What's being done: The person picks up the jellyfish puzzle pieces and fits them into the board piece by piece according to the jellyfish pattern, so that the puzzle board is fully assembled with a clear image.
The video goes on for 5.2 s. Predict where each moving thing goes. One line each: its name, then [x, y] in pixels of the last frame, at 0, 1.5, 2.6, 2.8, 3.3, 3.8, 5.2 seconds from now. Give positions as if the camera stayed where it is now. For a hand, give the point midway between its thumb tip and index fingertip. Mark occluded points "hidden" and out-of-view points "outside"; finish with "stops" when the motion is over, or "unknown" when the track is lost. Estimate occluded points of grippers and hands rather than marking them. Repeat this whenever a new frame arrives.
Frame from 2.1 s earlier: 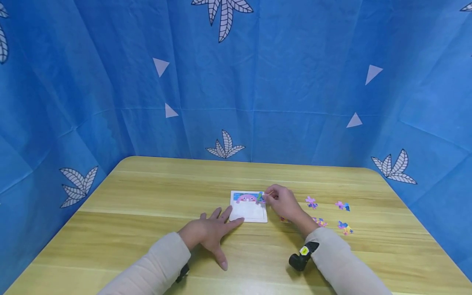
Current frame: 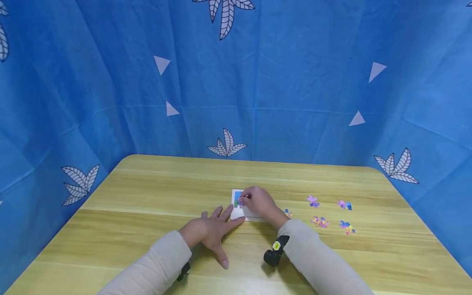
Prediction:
right hand: [242, 198] [244, 191] [244, 190] [246, 187] [260, 186] [273, 187] [307, 194]

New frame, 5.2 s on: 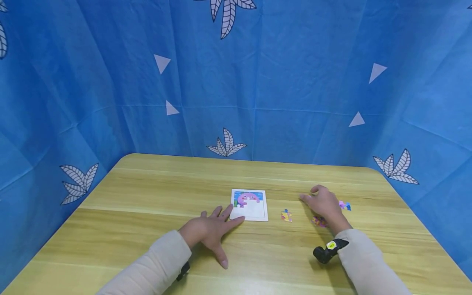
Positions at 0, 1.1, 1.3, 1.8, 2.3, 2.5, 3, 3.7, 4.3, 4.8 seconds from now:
pink and purple puzzle piece: hidden [312, 199] [312, 198] [309, 197] [303, 199] [299, 198] [285, 198] [269, 202] [259, 204] [252, 204]
right hand: [306, 194] [312, 198] [311, 198] [310, 194] [303, 193] [299, 193] [287, 194] [272, 197] [261, 198] [255, 197]

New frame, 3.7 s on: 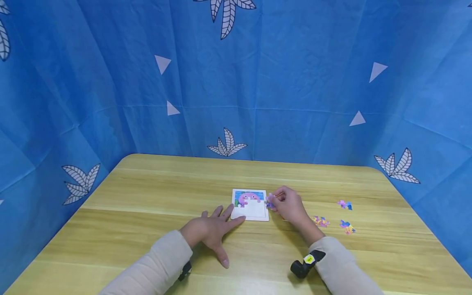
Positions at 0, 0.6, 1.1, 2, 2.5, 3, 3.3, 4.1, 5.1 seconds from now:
pink and purple puzzle piece: [270, 202] [259, 204] [252, 203] stops
right hand: [272, 197] [262, 198] [256, 197] [252, 199] [252, 199] [253, 198] [253, 199] [253, 198] [269, 190]

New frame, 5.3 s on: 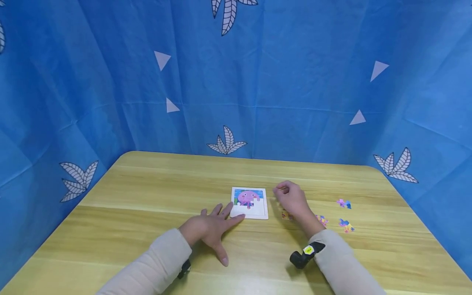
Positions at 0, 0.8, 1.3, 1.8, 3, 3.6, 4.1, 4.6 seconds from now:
pink and blue puzzle piece: [344, 203] [344, 203] [346, 203] [347, 203] [346, 203] [342, 198] [314, 194] [290, 199]
right hand: [276, 188] [312, 189] [338, 193] [346, 199] [346, 201] [347, 194] [318, 191] [293, 196]

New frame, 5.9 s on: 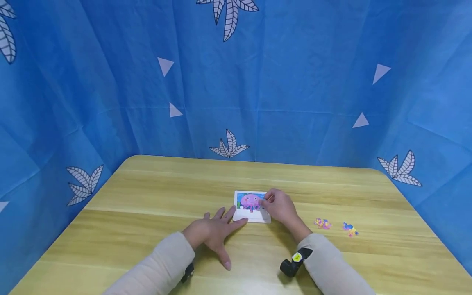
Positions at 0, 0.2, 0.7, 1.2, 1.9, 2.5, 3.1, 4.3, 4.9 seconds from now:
yellow puzzle piece with blue tab: [289, 217] [289, 217] [289, 217] [289, 217] [289, 217] [289, 217] [289, 216] [285, 213] [278, 211]
right hand: [263, 201] [264, 202] [263, 202] [263, 202] [265, 199] [283, 201] [290, 215] [287, 207] [279, 204]

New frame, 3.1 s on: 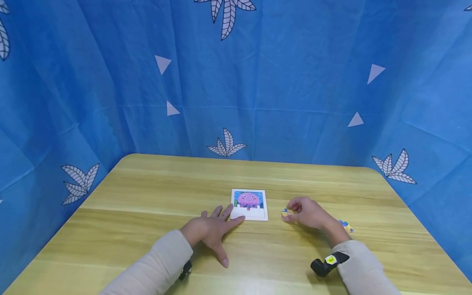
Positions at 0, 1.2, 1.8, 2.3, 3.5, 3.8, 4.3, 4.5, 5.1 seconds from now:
yellow puzzle piece with blue tab: [286, 214] [282, 211] [275, 209] [265, 211] [244, 210] [241, 210] stops
right hand: [286, 213] [283, 205] [276, 202] [268, 203] [248, 204] [244, 205] [242, 206] stops

